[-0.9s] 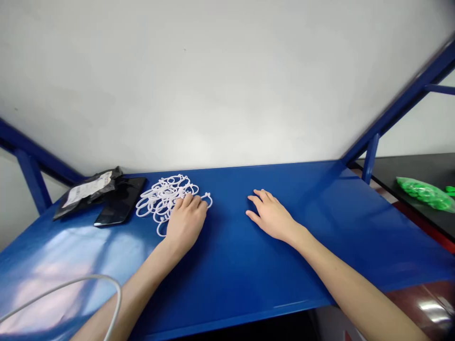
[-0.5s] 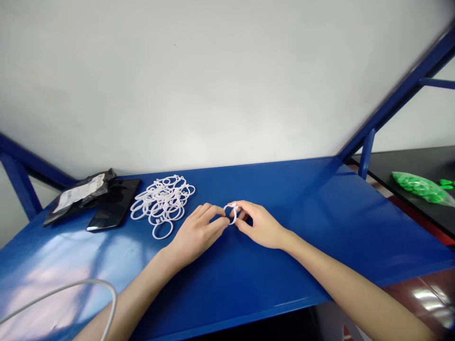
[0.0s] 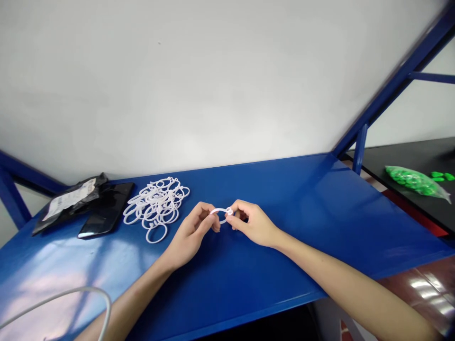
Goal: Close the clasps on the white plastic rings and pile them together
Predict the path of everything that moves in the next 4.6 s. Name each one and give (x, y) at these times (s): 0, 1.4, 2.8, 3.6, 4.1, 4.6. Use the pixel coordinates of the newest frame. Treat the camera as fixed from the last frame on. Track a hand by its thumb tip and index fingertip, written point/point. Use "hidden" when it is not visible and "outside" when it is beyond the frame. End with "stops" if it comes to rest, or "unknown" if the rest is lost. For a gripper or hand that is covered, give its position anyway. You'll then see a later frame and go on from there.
white plastic ring: (220, 216) (224, 221) (279, 183) (287, 179) stops
white plastic ring: hidden hidden hidden (223, 214) (224, 221) (223, 224)
left hand: (214, 213)/(216, 218) (222, 221)/(222, 221) (184, 198)/(182, 198) (219, 218)/(219, 220) (220, 216)/(220, 216) (222, 222)/(222, 223)
right hand: (226, 217)/(229, 219) (225, 220)/(222, 223) (275, 180)/(276, 184) (227, 213)/(225, 210) (225, 218)/(224, 217) (225, 223)/(223, 223)

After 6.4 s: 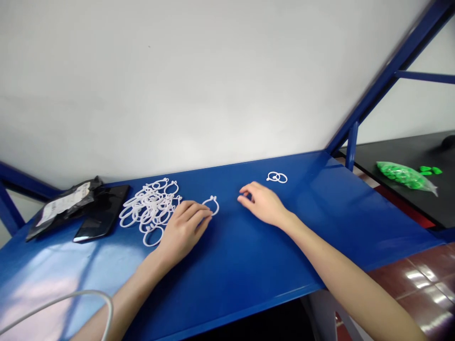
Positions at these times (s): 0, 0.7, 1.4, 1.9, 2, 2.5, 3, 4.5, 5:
white plastic ring: (210, 207) (214, 219) (216, 220) (215, 221) (216, 221) (222, 205) (270, 181) stops
left hand: (209, 216)/(213, 216) (209, 219)/(212, 218) (214, 223)/(215, 223) (215, 227)/(217, 225) (217, 227)/(218, 226) (201, 212)/(201, 207) (168, 202)/(167, 202) (217, 226)/(218, 230) (216, 229)/(220, 234)
right hand: (239, 197)/(240, 195) (219, 218)/(219, 222) (220, 223)/(217, 223) (221, 224)/(219, 226) (222, 223)/(220, 226) (223, 212)/(223, 212) (259, 181)/(263, 178) (220, 227)/(218, 229) (221, 230)/(223, 235)

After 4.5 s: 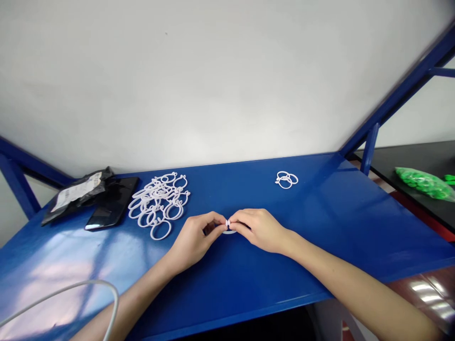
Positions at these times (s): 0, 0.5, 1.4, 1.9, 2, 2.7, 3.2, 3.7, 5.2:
white plastic ring: (228, 227) (228, 229) (282, 180) (284, 178) (284, 178) (284, 178) (284, 178) (284, 178) hidden
white plastic ring: hidden hidden hidden (223, 213) (227, 217) (226, 221) (227, 227) (230, 219) (281, 186)
left hand: (227, 225)/(228, 228) (226, 227)/(229, 232) (179, 204)/(172, 214) (221, 218)/(221, 218) (223, 219)/(224, 221) (222, 218)/(224, 220) (218, 229)/(226, 236) (221, 219)/(220, 216) (223, 221)/(224, 221)
right hand: (230, 225)/(227, 227) (230, 228)/(232, 234) (275, 179)/(280, 176) (233, 214)/(225, 210) (234, 213)/(227, 211) (230, 219)/(228, 218) (229, 227)/(230, 232) (231, 219)/(232, 221) (229, 222)/(227, 223)

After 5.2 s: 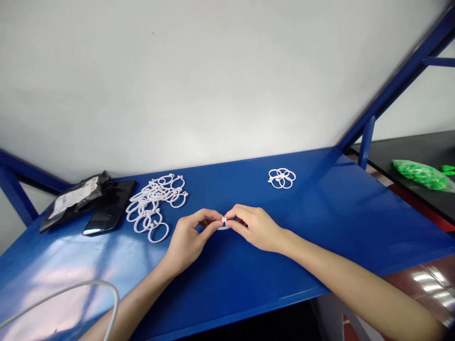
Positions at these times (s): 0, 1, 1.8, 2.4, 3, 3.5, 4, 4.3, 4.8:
white plastic ring: (223, 224) (223, 220) (263, 172) stops
white plastic ring: (178, 200) (178, 200) (206, 219) (220, 225) (224, 225) (224, 230) (242, 196) (271, 181) (268, 179)
left hand: (220, 220)/(221, 221) (221, 221)/(223, 218) (205, 211)/(207, 211) (220, 218)/(221, 221) (223, 221)/(222, 225) (217, 228)/(223, 235) (197, 202)/(193, 198) (181, 199)/(180, 196) (208, 213)/(210, 215)
right hand: (227, 222)/(224, 222) (226, 222)/(227, 222) (242, 197)/(241, 191) (223, 221)/(226, 221) (227, 221)/(224, 223) (226, 231)/(230, 235) (240, 200)/(241, 200) (268, 179)/(270, 177) (228, 219)/(224, 211)

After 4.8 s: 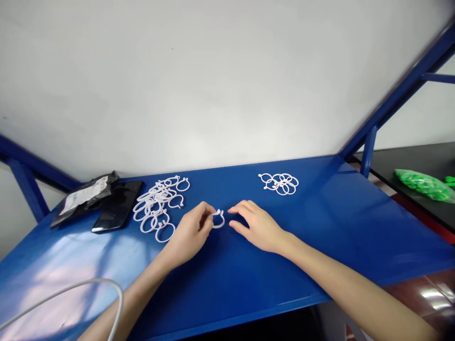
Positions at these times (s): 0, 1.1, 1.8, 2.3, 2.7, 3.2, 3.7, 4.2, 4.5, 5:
white plastic ring: (217, 220) (227, 227) (228, 229) (229, 233) (265, 186) (272, 183) hidden hidden hidden hidden
white plastic ring: (175, 201) (175, 201) (175, 201) (175, 201) (194, 210) (220, 222) (227, 224) (228, 225) (229, 226) (240, 201)
left hand: (212, 215)/(214, 217) (227, 223)/(225, 227) (229, 230)/(226, 235) (229, 234)/(227, 241) (188, 205)/(182, 201) (225, 229)/(219, 235) (225, 228)/(223, 225) (225, 226)/(226, 227) (228, 226)/(228, 230) (208, 204)/(206, 191)
right hand: (232, 221)/(228, 213) (230, 224)/(228, 227) (230, 230)/(228, 235) (231, 234)/(232, 237) (260, 188)/(261, 190) (229, 229)/(221, 224) (229, 228)/(231, 228) (231, 227)/(227, 227) (233, 228)/(228, 230) (239, 206)/(240, 207)

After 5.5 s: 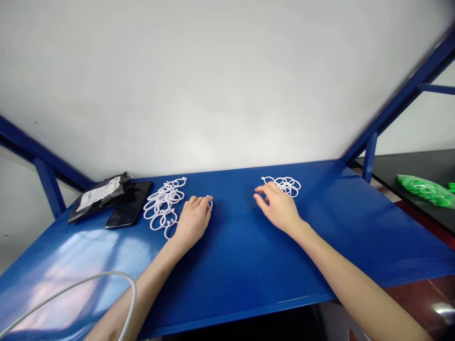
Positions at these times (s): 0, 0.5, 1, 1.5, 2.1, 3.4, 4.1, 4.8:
white plastic ring: (260, 199) (275, 196) stops
white plastic ring: (207, 203) (234, 222) (234, 224) (234, 224) (236, 226) hidden hidden hidden
white plastic ring: (171, 230) (171, 230) (171, 230) (171, 230) (171, 230) (232, 224) stops
left hand: (209, 207)/(214, 200) (234, 223)/(233, 223) (232, 221)/(233, 222) (232, 227)/(233, 229) (233, 232)/(236, 234) (228, 226)/(230, 224) (231, 225)/(230, 226) (232, 224)/(233, 225)
right hand: (256, 195)/(255, 192) (237, 217)/(236, 221) (237, 221)/(233, 225) (237, 226)/(234, 230) (238, 230)/(237, 236) (235, 220)/(235, 225) (236, 223)/(231, 227) (236, 224)/(233, 228)

